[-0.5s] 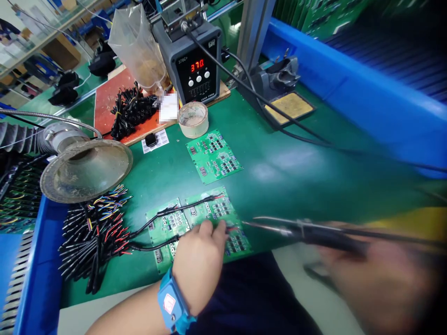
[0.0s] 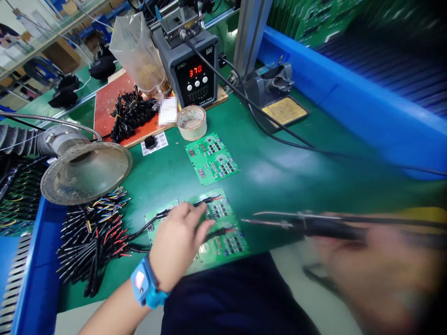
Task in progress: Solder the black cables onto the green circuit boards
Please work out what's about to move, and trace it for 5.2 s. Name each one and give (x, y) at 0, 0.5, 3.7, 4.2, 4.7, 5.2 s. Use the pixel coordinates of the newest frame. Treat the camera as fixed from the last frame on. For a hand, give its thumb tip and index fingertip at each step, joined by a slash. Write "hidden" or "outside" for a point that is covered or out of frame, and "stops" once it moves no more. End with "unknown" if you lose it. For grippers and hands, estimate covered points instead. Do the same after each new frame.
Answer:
soldering iron: hidden (324, 180) hidden hidden hidden (204, 220)
green circuit board: (218, 226) (240, 228) (224, 201) stops
black cable with yellow and blue wire tips: hidden hidden (84, 215) (84, 212) (83, 261) (113, 251)
left hand: (211, 222)/(208, 205) (204, 237)/(211, 238) (80, 220)/(88, 212) (78, 217)/(83, 211) (98, 243)/(104, 226) (138, 228)/(142, 225)

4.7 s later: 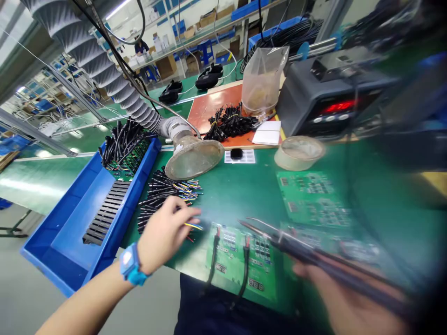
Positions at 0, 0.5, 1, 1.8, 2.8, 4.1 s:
soldering iron: hidden (305, 261) (299, 266) (291, 266) (305, 269) (308, 271)
black cable with yellow and blue wire tips: (178, 226) (188, 231) (195, 235) (197, 235) (204, 245) (203, 254)
left hand: (191, 219)/(198, 208) (214, 224)/(216, 224) (223, 234)/(216, 235) (219, 230)/(215, 232) (225, 238)/(223, 243) (223, 247)/(228, 244)

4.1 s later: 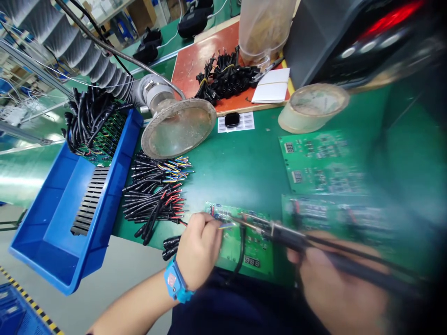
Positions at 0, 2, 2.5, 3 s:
black cable with yellow and blue wire tips: (196, 237) (201, 233) (201, 224) (223, 236)
left hand: (217, 228)/(222, 224) (219, 220)/(222, 226) (218, 214)/(224, 212) (241, 219)/(246, 223)

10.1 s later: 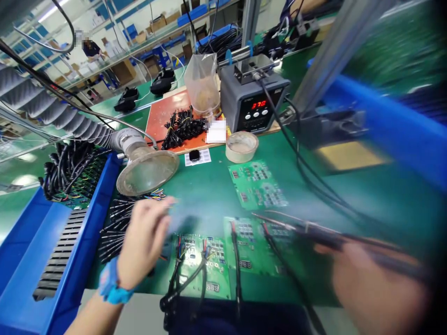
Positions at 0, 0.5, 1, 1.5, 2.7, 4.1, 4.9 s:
soldering iron: (332, 238) (335, 239) (337, 248) (331, 248) (320, 246) (321, 236) (317, 239)
black cable with yellow and blue wire tips: (155, 228) (204, 223) (209, 230) (214, 232) (217, 233) (218, 233) (221, 239)
left hand: (165, 218)/(171, 201) (226, 212)/(229, 211) (227, 217)/(229, 217) (234, 228)/(230, 230) (234, 225)/(229, 227) (237, 226)/(232, 231) (239, 230)/(238, 235)
right hand: (342, 241)/(345, 240) (342, 238)/(348, 241) (337, 244)/(340, 250) (320, 241)/(328, 244) (307, 240)/(308, 243) (320, 227)/(329, 230) (315, 231)/(322, 233)

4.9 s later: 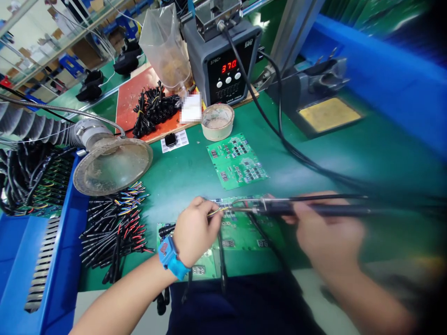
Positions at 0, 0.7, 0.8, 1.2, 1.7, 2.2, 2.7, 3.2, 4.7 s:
soldering iron: (293, 207) (291, 205) (292, 205) (292, 206) (292, 208) (297, 205) (319, 205) hidden (356, 217)
black cable with yellow and blue wire tips: (203, 223) (204, 225) (206, 225) (208, 230) (209, 230) (209, 230) (204, 232) (229, 219) (236, 215)
left hand: (219, 211)/(219, 216) (217, 212)/(218, 215) (218, 214)/(219, 212) (223, 222)/(225, 219) (222, 220)/(225, 218) (222, 221)/(225, 219) (216, 226)/(222, 224) (250, 210)/(250, 214) (250, 207)/(251, 212)
right hand: (291, 200)/(298, 201) (301, 199)/(310, 199) (300, 198)/(309, 199) (300, 201)/(307, 199) (299, 201)/(305, 201) (306, 200)/(316, 199) (329, 201)/(338, 201) unknown

